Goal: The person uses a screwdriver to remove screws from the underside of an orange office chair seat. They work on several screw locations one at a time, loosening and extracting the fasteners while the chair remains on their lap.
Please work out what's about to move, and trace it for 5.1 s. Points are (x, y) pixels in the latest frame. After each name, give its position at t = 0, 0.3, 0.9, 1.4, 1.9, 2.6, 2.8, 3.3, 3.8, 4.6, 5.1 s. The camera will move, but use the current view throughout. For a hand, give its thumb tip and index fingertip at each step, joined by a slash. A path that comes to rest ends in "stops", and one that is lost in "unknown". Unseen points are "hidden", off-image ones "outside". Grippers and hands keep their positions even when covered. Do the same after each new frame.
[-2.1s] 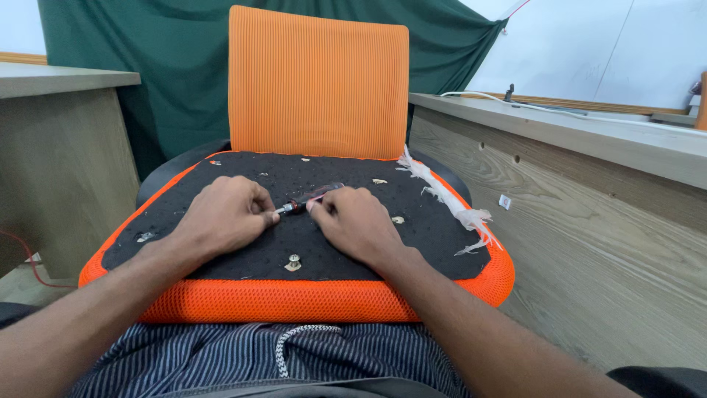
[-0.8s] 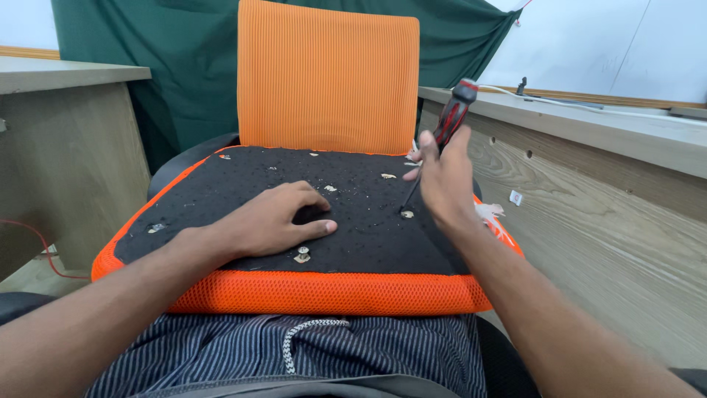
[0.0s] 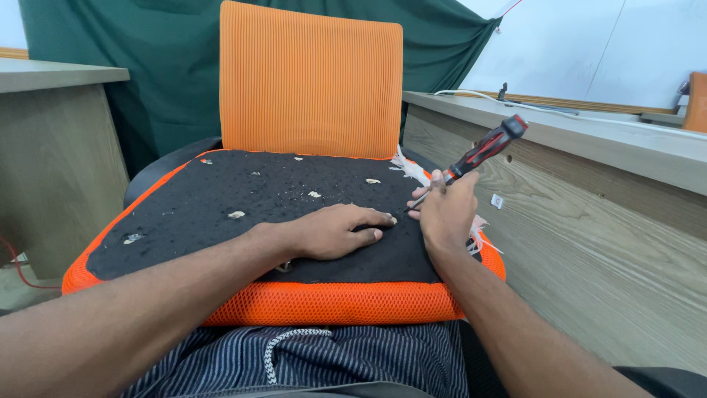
red and black screwdriver: (465, 165) (447, 165) (372, 159) (344, 168) (357, 171) (318, 158) (315, 158) (300, 158) (298, 159) (313, 161) (313, 161)
left hand: (379, 236)/(392, 225) (362, 241)/(372, 227) (287, 267)/(284, 255) (283, 265)/(282, 253) (281, 264)/(287, 251) (283, 265)/(283, 252) (281, 264)/(283, 252) stops
right hand: (435, 172)/(443, 180) (421, 172)/(430, 179) (347, 172)/(350, 175) (315, 184)/(321, 185) (327, 176)/(329, 182) (289, 197)/(290, 185) (289, 199)/(285, 202) (286, 209)/(276, 202) (284, 209)/(273, 201) (286, 209)/(287, 206) (286, 216)/(286, 210)

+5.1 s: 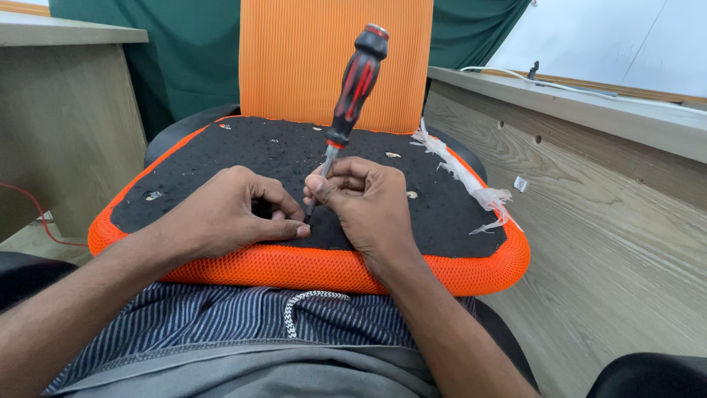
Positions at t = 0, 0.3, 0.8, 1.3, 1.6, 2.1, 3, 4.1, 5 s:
red and black screwdriver: (341, 126) (334, 125) (333, 125) (339, 126) (336, 125) (339, 127) (310, 122) (329, 128) (325, 128)

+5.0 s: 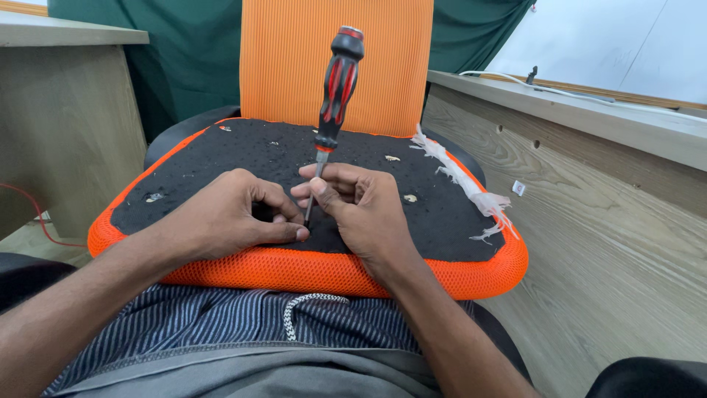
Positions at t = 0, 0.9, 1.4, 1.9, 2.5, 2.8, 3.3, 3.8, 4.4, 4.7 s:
left hand: (306, 238)/(298, 231) (307, 238)/(299, 231) (306, 238)/(296, 234) (308, 235)/(300, 230) (307, 234)/(299, 229) (307, 235)/(303, 227) (308, 234)/(292, 234) (307, 236)/(302, 224) (286, 197)/(293, 206) (300, 230)/(297, 229)
right hand: (311, 185)/(300, 175) (307, 188)/(307, 182) (316, 186)/(303, 177) (313, 184)/(302, 177) (311, 183)/(302, 177) (311, 183)/(309, 181) (299, 189)/(316, 193) (309, 186)/(308, 185) (312, 185)/(309, 180) (303, 188)/(309, 189)

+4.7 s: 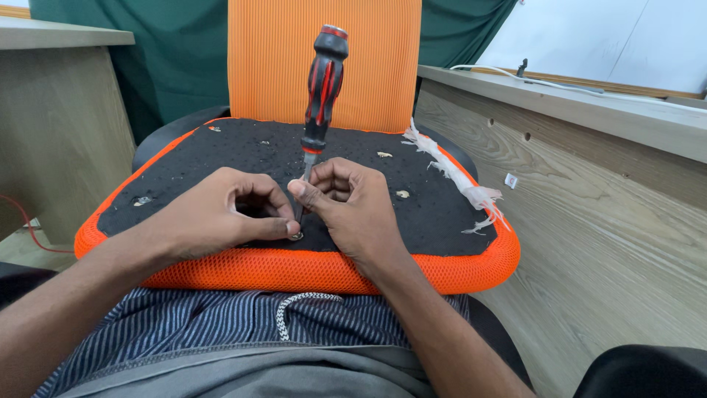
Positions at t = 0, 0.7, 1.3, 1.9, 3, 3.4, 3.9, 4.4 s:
red and black screwdriver: (316, 128) (327, 131) (328, 130) (310, 124) (331, 133) (322, 133) (325, 135) (365, 124)
left hand: (290, 230)/(287, 229) (298, 231)/(290, 228) (304, 220)/(296, 218) (301, 227)/(303, 222) (303, 204)/(314, 194) (302, 207)/(314, 209) (300, 206)/(313, 217) (267, 207)/(260, 187)
right hand: (293, 188)/(299, 189) (302, 186)/(303, 184) (301, 183)/(302, 186) (309, 117)/(297, 118) (319, 137)/(315, 132) (298, 135)/(306, 134) (304, 137)/(310, 137) (352, 120)/(357, 123)

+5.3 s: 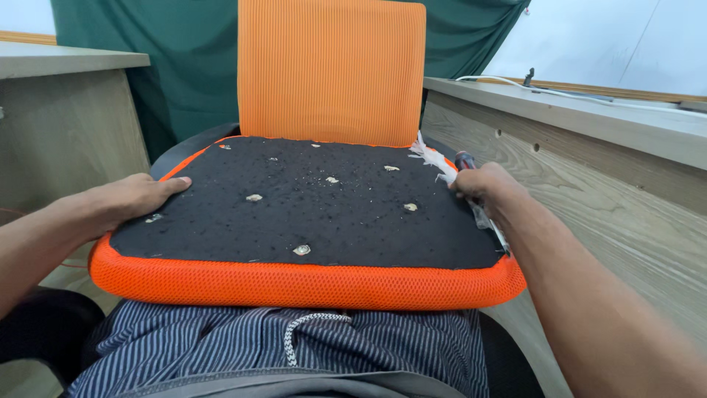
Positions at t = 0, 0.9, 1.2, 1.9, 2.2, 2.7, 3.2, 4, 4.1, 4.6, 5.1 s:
red and black screwdriver: (473, 182) (457, 52) (369, 127) (330, 117) (321, 117) (309, 121) (302, 119) (283, 115) (278, 110) (269, 101) (282, 105)
orange chair seat with black underside: (312, 210) (309, 240) (309, 242) (316, 242) stops
left hand: (185, 182)/(167, 212) (198, 177)/(202, 200) (194, 179)/(202, 198) (235, 157)/(231, 153) (273, 187)/(282, 184) (252, 180)/(266, 176) (248, 182)/(269, 174) (270, 169)/(275, 169) (272, 169)/(272, 167) (269, 157)/(276, 149) (277, 168)/(280, 164)
right hand: (451, 185)/(460, 194) (439, 21)/(432, 60) (348, 92)/(352, 134) (308, 115)/(319, 127) (298, 136)/(309, 141) (281, 138)/(293, 141) (276, 137)/(292, 136) (260, 140)/(283, 137) (257, 139)/(282, 139) (252, 118)/(276, 127) (255, 97)/(271, 114)

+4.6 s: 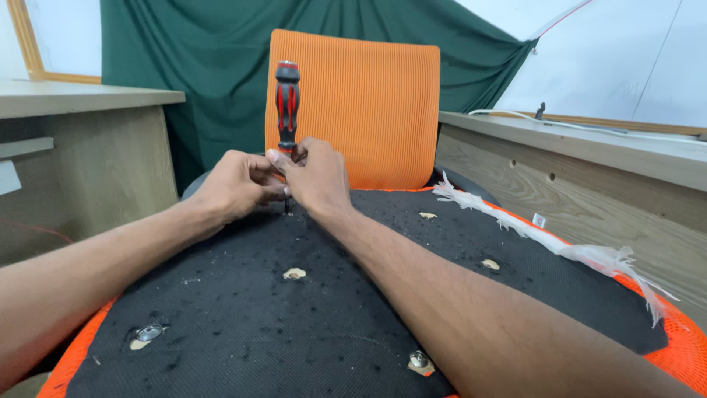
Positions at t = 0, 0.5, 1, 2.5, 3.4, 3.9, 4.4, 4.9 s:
red and black screwdriver: (287, 137) (301, 142) (293, 140) (297, 140) (298, 144) (288, 144) stops
left hand: (285, 192)/(292, 184) (293, 204)/(295, 199) (292, 196)/(298, 203) (290, 201)/(292, 200) (293, 197)/(302, 202) (290, 184)/(300, 190) (290, 196)/(292, 193) (293, 197)/(290, 194)
right hand: (271, 154)/(293, 163) (275, 135)/(289, 150) (275, 141)/(293, 155) (285, 144)/(295, 144) (286, 139)/(293, 145) (284, 143)/(280, 142) (282, 142)/(286, 142) (279, 139)/(288, 142)

